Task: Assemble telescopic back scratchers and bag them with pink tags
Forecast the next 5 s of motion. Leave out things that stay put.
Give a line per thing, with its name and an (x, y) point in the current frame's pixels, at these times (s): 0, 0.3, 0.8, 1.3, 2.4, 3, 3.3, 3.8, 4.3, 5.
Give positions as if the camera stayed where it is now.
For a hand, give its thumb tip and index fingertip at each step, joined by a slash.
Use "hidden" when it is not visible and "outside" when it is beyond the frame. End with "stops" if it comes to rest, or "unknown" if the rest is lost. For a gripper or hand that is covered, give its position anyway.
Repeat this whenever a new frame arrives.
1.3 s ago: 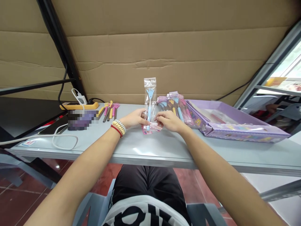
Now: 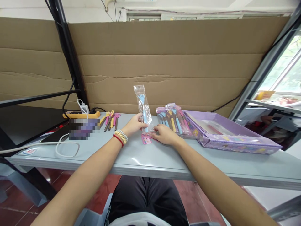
blue back scratcher in clear bag: (143, 108) (145, 109) (147, 110) (148, 111) (160, 121) (161, 120) (161, 120) (157, 119) stops
single pink tag: hidden hidden hidden hidden (180, 114) (183, 110) (185, 109) (186, 110) (183, 110) (181, 111)
left hand: (149, 126)/(148, 119) (149, 128)/(148, 121) (150, 131)/(150, 122) (149, 130)/(151, 123) (145, 130)/(149, 125) (145, 128)/(149, 124) (145, 128)/(149, 124) (141, 125)/(143, 120) stops
right hand: (151, 134)/(154, 134) (152, 135)/(155, 136) (153, 137)/(155, 137) (154, 138)/(155, 136) (178, 116)/(179, 117) (184, 114)/(186, 115) (186, 112)/(188, 114) (189, 112)/(190, 110) (183, 114)/(187, 111) (183, 113)/(181, 111)

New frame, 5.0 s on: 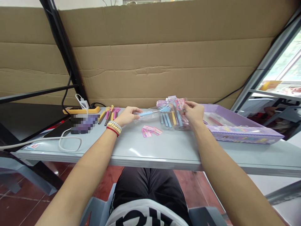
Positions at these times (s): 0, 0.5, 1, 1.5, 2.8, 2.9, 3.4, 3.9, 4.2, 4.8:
blue back scratcher in clear bag: (157, 112) (157, 112) (158, 113) (154, 110) (159, 99) (163, 102) (168, 113) (164, 112) stops
single pink tag: (181, 103) (179, 104) (179, 103) (165, 94) (153, 81) (158, 84) (165, 101) (163, 101) hidden hidden
left hand: (140, 118)/(143, 114) (141, 118)/(143, 114) (142, 119)/(143, 114) (144, 121)/(144, 112) (156, 128)/(159, 119) (157, 133)/(159, 125) (154, 133)/(152, 135) (147, 126)/(148, 128) (140, 125)/(143, 128) (141, 123)/(143, 124)
right hand: (183, 105)/(182, 103) (178, 109)/(182, 106) (178, 106)/(180, 105) (177, 105)/(180, 103) (163, 116)/(171, 118) (167, 114)/(173, 117) (169, 119)/(173, 118) (170, 112)/(172, 113) (167, 112)/(170, 116) (164, 115)/(170, 120)

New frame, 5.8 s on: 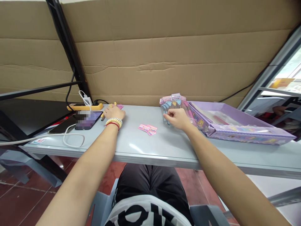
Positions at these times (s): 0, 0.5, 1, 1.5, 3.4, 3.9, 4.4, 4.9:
yellow scratcher claw with telescopic metal rod: (114, 105) (112, 107) (116, 100) (160, 108) (164, 112) (169, 111) (168, 116) (169, 105)
yellow handle grip: (115, 114) (115, 114) (115, 114) (115, 114) hidden (145, 106) (154, 119) (149, 113)
left hand: (121, 112)/(114, 110) (120, 113)/(110, 111) (121, 108)/(121, 103) (144, 112)/(147, 114) (120, 110)/(118, 107) (138, 108)/(140, 107) (152, 120)/(152, 118) (148, 114)/(150, 116)
right hand: (165, 115)/(172, 120) (165, 116)/(171, 120) (164, 116)/(170, 121) (160, 122)/(155, 106) (161, 117)/(159, 110) (164, 114)/(168, 110) (158, 117)/(166, 116) (163, 107)/(168, 105)

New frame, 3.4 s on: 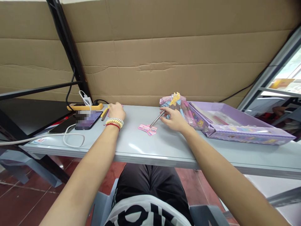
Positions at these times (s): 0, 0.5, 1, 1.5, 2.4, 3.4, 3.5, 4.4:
yellow scratcher claw with telescopic metal rod: (164, 112) (169, 111) (169, 116) (169, 105) (175, 107) (176, 108) (171, 108) (172, 115)
yellow handle grip: hidden (145, 106) (154, 119) (149, 113) (149, 116) (148, 113) stops
left hand: (120, 110)/(119, 107) (138, 108)/(141, 107) (152, 120)/(152, 118) (148, 114)/(150, 116) (152, 116)/(148, 121) (151, 112)/(144, 119) (148, 112)/(141, 119) (137, 114)/(136, 115)
right hand: (162, 117)/(159, 110) (164, 114)/(168, 110) (158, 117)/(166, 116) (163, 107)/(168, 105) (163, 110)/(170, 111) (162, 109)/(164, 104) (172, 102)/(175, 99) (180, 104)/(187, 110)

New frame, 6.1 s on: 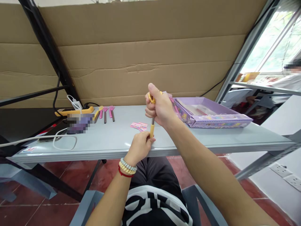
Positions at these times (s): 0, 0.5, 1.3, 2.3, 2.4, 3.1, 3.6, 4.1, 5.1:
yellow handle grip: (152, 131) (151, 131) (151, 131) (139, 109) (136, 109) (137, 114) hidden hidden hidden
left hand: (153, 139)/(154, 141) (151, 139)/(153, 141) (152, 138)/(153, 140) (140, 108)/(138, 109) (137, 109)/(138, 109) (141, 113)/(141, 116) (140, 113)/(140, 117) (140, 114)/(140, 117) (143, 111)/(142, 116)
right hand: (147, 80)/(151, 101) (146, 85)/(150, 104) (148, 88)/(151, 105) (155, 101)/(157, 106) (152, 106)/(154, 108) (149, 109)/(152, 112) (152, 110)/(150, 109) (155, 114)/(149, 111) (145, 109)/(148, 114)

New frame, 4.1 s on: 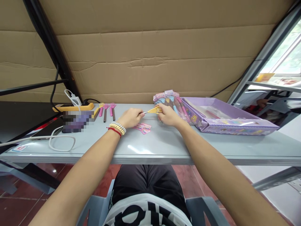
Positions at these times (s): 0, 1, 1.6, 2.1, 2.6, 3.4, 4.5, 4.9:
yellow scratcher claw with telescopic metal rod: (152, 111) (155, 108) (168, 97) (178, 98) (179, 99) (156, 104) (174, 98) (170, 96)
yellow handle grip: hidden hidden (115, 105) (96, 101) (98, 101) (129, 112) (94, 99) (107, 102)
left hand: (143, 114)/(143, 117) (147, 111)/(145, 116) (130, 104)/(130, 107) (109, 99)/(111, 99) (112, 101)/(115, 101) (144, 109)/(143, 112) (107, 98)/(108, 98) (121, 101)/(122, 104)
right hand: (160, 115)/(154, 111) (150, 109)/(152, 114) (195, 88)/(184, 95) (246, 94)/(225, 98) (235, 97)/(233, 97) (154, 100)/(154, 109) (240, 95)/(228, 100) (213, 90)/(208, 92)

